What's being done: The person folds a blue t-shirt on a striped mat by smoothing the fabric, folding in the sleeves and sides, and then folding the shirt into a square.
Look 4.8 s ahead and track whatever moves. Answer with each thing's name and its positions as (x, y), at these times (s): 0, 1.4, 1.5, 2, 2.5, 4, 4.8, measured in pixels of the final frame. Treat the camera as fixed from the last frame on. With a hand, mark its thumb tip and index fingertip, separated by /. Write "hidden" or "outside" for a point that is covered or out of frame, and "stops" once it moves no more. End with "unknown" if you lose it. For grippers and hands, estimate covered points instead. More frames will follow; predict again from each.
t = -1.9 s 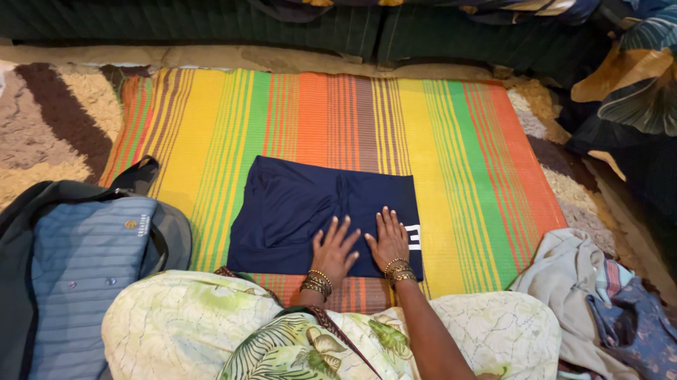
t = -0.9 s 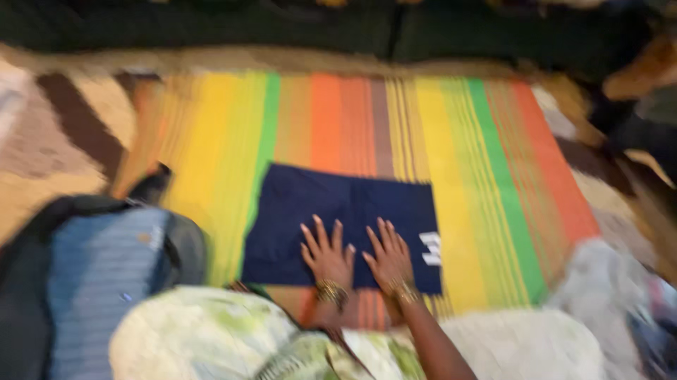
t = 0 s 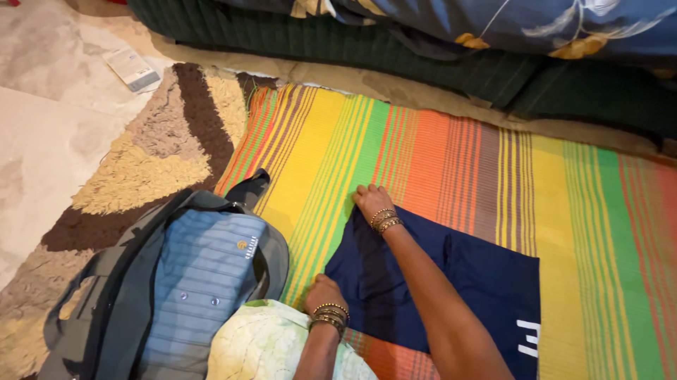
navy blue t-shirt with white lettering: (434, 290) (470, 296) (475, 298) (516, 369) (457, 301) (445, 286) (441, 285)
left hand: (327, 287)/(320, 284) (512, 372)/(512, 367) (505, 376)/(505, 370) (440, 342)/(442, 334) (383, 333)/(387, 321) (437, 328)/(441, 295) (418, 308)/(422, 282)
right hand: (362, 201)/(356, 199) (539, 259)/(536, 249) (546, 261)/(546, 251) (614, 306)/(620, 296) (537, 378)/(542, 359) (465, 308)/(482, 283) (478, 315)/(490, 292)

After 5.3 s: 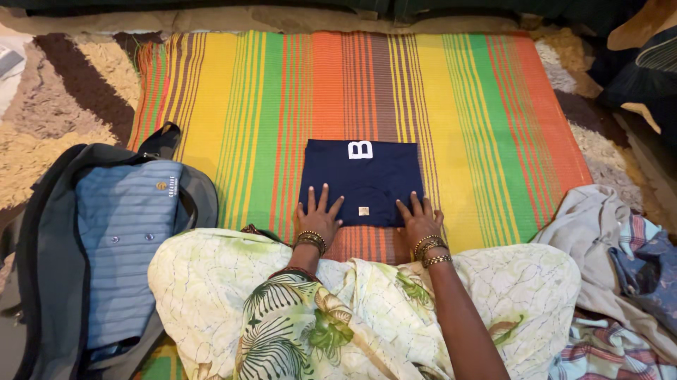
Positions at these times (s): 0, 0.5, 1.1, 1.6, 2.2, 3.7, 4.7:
navy blue t-shirt with white lettering: (361, 183) (361, 185) (361, 182) (361, 185) (359, 184) (370, 205) (374, 194)
left hand: (340, 222)/(341, 196) (305, 206)/(290, 202) (304, 207)/(297, 211) (315, 226)/(316, 209) (320, 217)/(319, 211) (350, 211)/(334, 178) (365, 253)/(366, 225)
right hand: (399, 229)/(398, 200) (420, 223)/(426, 214) (421, 217)/(425, 217) (414, 231)/(408, 218) (419, 215)/(413, 212) (376, 175)/(385, 156) (437, 223)/(438, 205)

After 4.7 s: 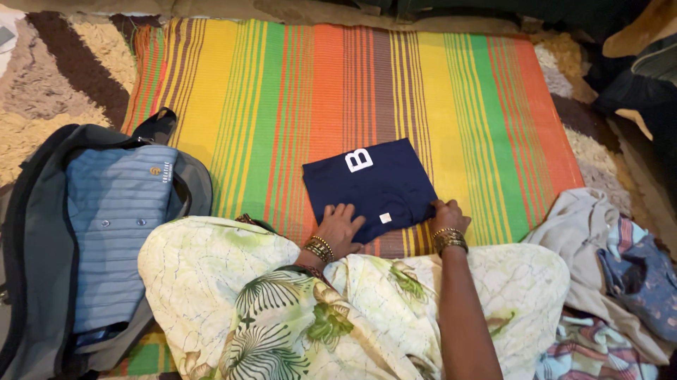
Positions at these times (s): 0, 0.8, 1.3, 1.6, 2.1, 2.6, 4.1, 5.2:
navy blue t-shirt with white lettering: (370, 190) (375, 186) (381, 198) (361, 184) (362, 189) stops
left hand: (360, 248)/(362, 220) (341, 227)/(355, 208) (319, 163)/(319, 140) (344, 185)/(328, 155) (359, 200)/(348, 174) (373, 216)/(364, 183) (369, 209)/(356, 183) (346, 186)/(323, 162)
right hand: (431, 221)/(433, 203) (442, 204)/(442, 196) (457, 156)/(463, 142) (402, 178)/(419, 151) (365, 192)/(373, 170) (365, 198)/(369, 176) (362, 200)/(368, 178) (375, 181)/(387, 159)

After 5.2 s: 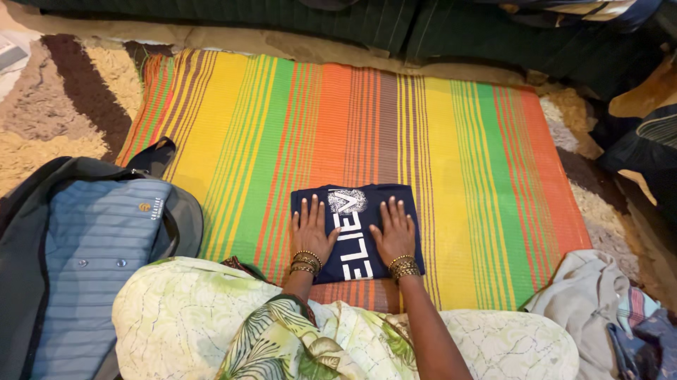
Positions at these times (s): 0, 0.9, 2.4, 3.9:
left hand: (341, 227)/(319, 201) (348, 242)/(338, 214) (345, 234)/(338, 209) (310, 220)/(297, 204)
right hand: (371, 224)/(385, 201) (373, 209)/(387, 190) (394, 200)/(396, 193) (400, 223)/(413, 211)

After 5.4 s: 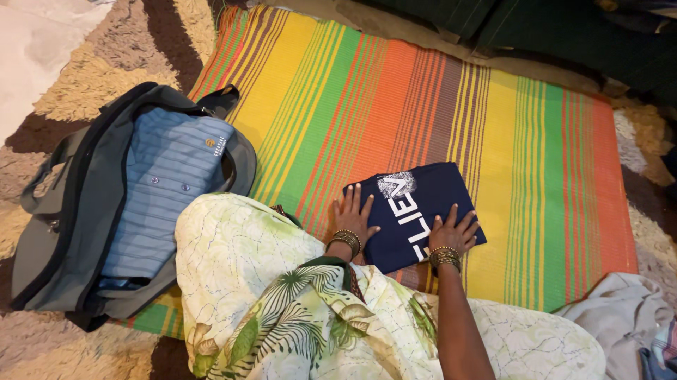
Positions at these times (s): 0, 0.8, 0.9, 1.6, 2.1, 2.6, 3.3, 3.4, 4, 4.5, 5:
navy blue t-shirt with white lettering: (413, 215) (414, 218) (416, 218) (411, 228) (405, 227) (438, 167) (406, 187) stops
left hand: (379, 229)/(371, 194) (365, 209)/(354, 184) (366, 206)/(355, 182) (360, 200)/(358, 189) (367, 195)/(360, 178) (369, 176)/(383, 157) (350, 215)/(353, 200) (351, 216)/(355, 199) (370, 238)/(376, 212) (367, 233)/(373, 213) (366, 232)/(373, 213)
right hand: (437, 218)/(456, 205) (468, 231)/(477, 223) (468, 230)/(479, 224) (459, 210)/(472, 198) (449, 190)/(443, 182) (509, 197)/(504, 191) (450, 238)/(458, 228) (451, 239)/(459, 229) (401, 244)/(413, 212) (408, 241)/(414, 219) (396, 240)/(405, 212)

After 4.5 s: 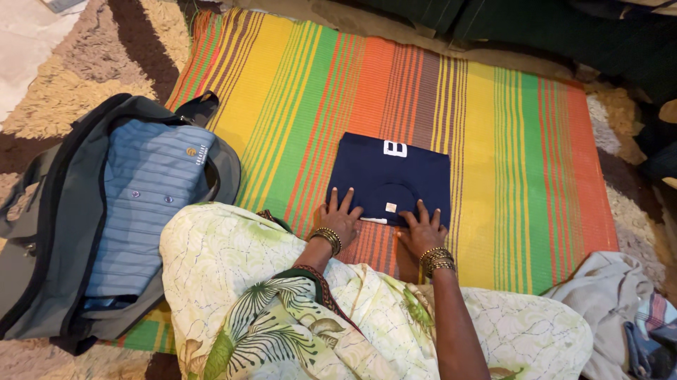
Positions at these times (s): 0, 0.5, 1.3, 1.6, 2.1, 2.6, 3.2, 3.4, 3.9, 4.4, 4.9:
navy blue t-shirt with white lettering: (390, 180) (390, 180) (390, 180) (390, 180) (392, 182) (392, 182) (393, 185) (393, 201) (390, 202) (390, 211) (388, 215)
left hand: (356, 230)/(361, 210) (355, 229)/(361, 210) (352, 229)/(360, 209) (358, 225)/(362, 202) (343, 208)/(336, 197) (347, 218)/(343, 199) (343, 213)/(346, 206) (344, 225)/(341, 219) (372, 232)/(371, 200) (369, 260)/(368, 223) (363, 231)/(365, 207)
right hand: (397, 235)/(401, 213) (385, 235)/(392, 207) (382, 229)/(393, 206) (394, 223)/(403, 204) (436, 222)/(447, 219) (435, 223)/(445, 220) (435, 225)/(448, 217) (436, 240)/(441, 233) (393, 218)/(406, 194) (392, 236)/(404, 211) (396, 229)/(406, 205)

